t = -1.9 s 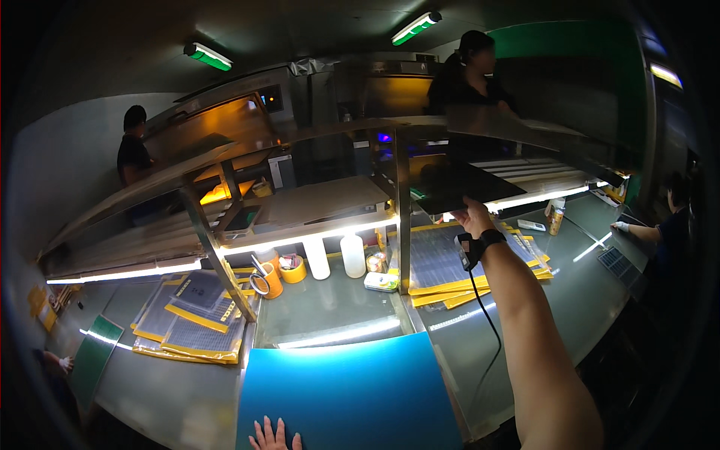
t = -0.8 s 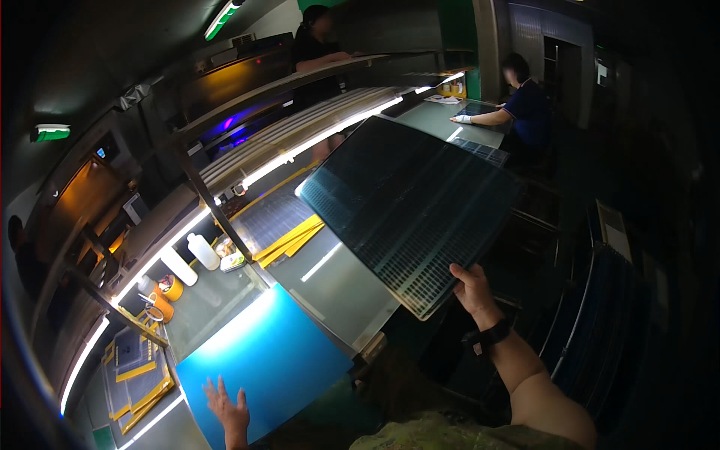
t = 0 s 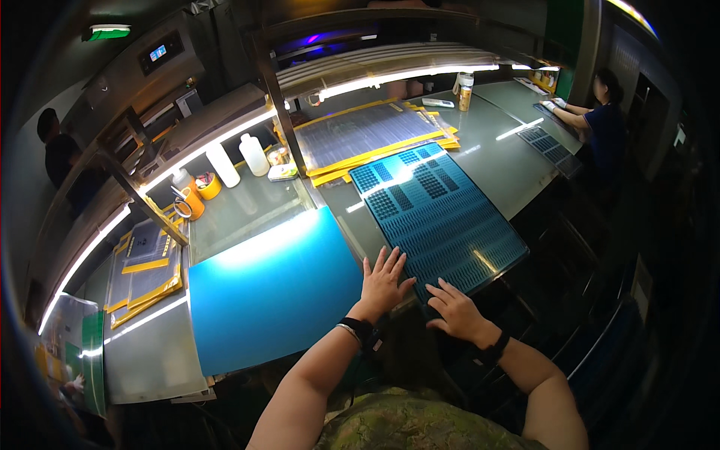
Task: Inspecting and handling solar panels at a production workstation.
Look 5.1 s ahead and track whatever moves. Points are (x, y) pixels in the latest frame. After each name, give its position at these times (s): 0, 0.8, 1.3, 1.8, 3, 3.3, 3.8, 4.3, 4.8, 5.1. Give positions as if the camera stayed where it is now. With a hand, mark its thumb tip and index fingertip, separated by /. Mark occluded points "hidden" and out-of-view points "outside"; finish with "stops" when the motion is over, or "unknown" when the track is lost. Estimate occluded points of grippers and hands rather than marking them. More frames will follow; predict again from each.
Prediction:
transparent film with black pattern: (436, 216) (439, 196) (444, 183) (420, 238) (278, 294) (279, 292) (274, 297) (269, 301) (266, 308) (275, 308)
left hand: (414, 282)/(403, 255) (432, 295)/(417, 251) (378, 241)/(383, 242) (336, 241)/(339, 242) (206, 365)/(207, 367) (207, 365)/(207, 367) (213, 370)/(209, 366) (214, 373)/(205, 366) (215, 394)/(218, 381) (217, 395)/(221, 382)
right hand: (430, 325)/(431, 304) (499, 195)/(496, 201) (575, 241)/(565, 238) (508, 304)/(509, 298) (386, 316)/(396, 314) (386, 316)/(397, 314) (398, 311)/(408, 310) (396, 312)/(406, 310) (384, 314)/(372, 294) (351, 238)/(336, 223)

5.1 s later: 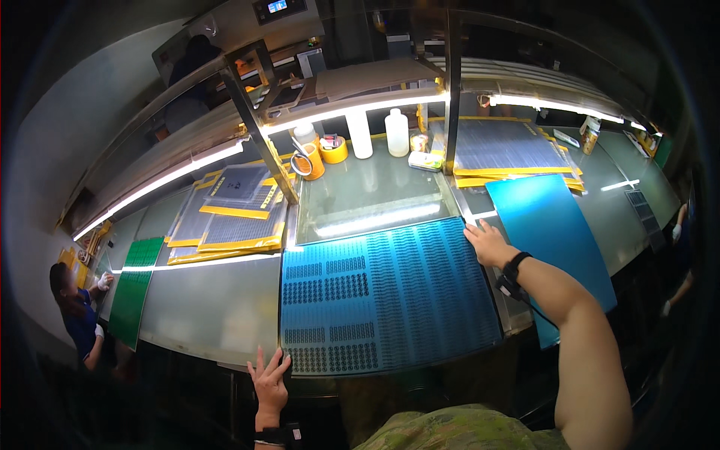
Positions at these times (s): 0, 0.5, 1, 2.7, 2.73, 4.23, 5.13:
transparent film with black pattern: hidden hidden hidden hidden hidden (555, 278) (625, 246)
left hand: (281, 373)/(291, 361) (301, 282)/(293, 265) (298, 262)/(284, 250) (353, 360)/(333, 321) (353, 356)/(332, 319) (507, 291)/(536, 299) (519, 292)/(524, 300)
right hand: (477, 249)/(465, 229) (467, 232)/(462, 216) (474, 240)/(467, 223) (484, 212)/(485, 201) (493, 213)/(494, 200) (526, 380)/(531, 373) (668, 265)/(663, 263)

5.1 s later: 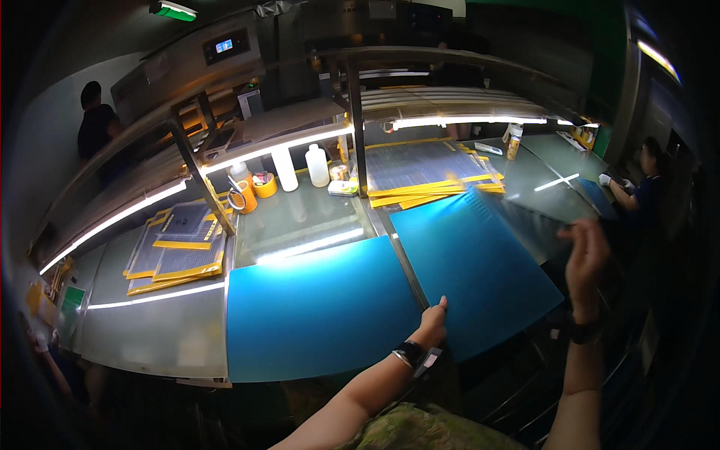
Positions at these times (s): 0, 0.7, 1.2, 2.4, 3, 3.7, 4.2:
transparent film with black pattern: (518, 225) (359, 326) (322, 319) (303, 318) (300, 331) (309, 331) (312, 334)
left hand: (440, 295)/(449, 302) (255, 329)/(283, 331) (226, 378)/(225, 378) (229, 386)/(223, 383) (220, 397)/(221, 386) (233, 344)/(225, 328) (232, 303)/(219, 289)
right hand: (577, 228)/(570, 229) (478, 346)/(477, 344) (427, 342)/(432, 343) (434, 339)/(439, 341) (414, 335)/(400, 319) (382, 264)/(374, 249) (387, 265)/(378, 249)

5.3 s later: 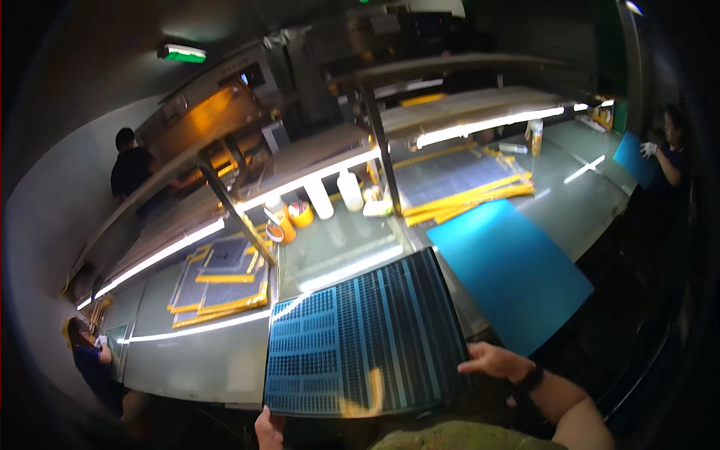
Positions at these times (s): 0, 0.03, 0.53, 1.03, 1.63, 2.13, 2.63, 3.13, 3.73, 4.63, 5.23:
blue panel: (360, 340) (362, 338) (439, 75) (423, 97) hidden hidden hidden hidden hidden hidden hidden
blue panel: (512, 270) (512, 270) hidden hidden (501, 300) (560, 264) (643, 328) (577, 366) (562, 369) hidden hidden
transparent film with black pattern: (360, 340) (361, 338) (439, 77) (424, 97) hidden hidden hidden hidden hidden hidden hidden
left hand: (263, 404)/(273, 400) (262, 402)/(271, 397) (369, 368)/(355, 334) (353, 389)/(349, 357) (345, 395)/(340, 357) (333, 390)/(332, 352) (327, 389)/(328, 352) (325, 389)/(328, 350) (330, 388)/(330, 351) (335, 388)/(332, 351) (361, 379)/(354, 364)
right hand: (463, 368)/(453, 359) (465, 372)/(455, 359) (515, 160)/(507, 142) (454, 111)/(448, 116) (555, 335)/(552, 336) (582, 338)/(576, 334) (607, 375)/(609, 377) (548, 398)/(550, 401) (543, 394)/(546, 396) (549, 382)/(550, 386) (481, 393)/(490, 386)

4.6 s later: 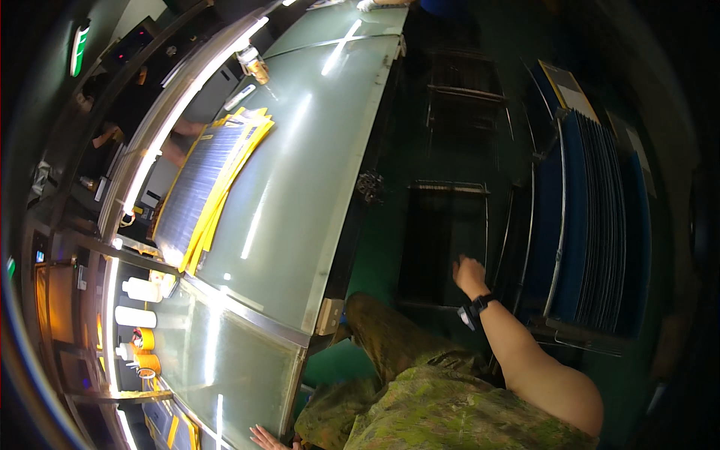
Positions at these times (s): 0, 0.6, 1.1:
left hand: (295, 441)/(257, 427) (288, 433)/(276, 424) unknown
right hand: (455, 264)/(460, 264) (399, 333)/(403, 316) (402, 319)/(403, 303)

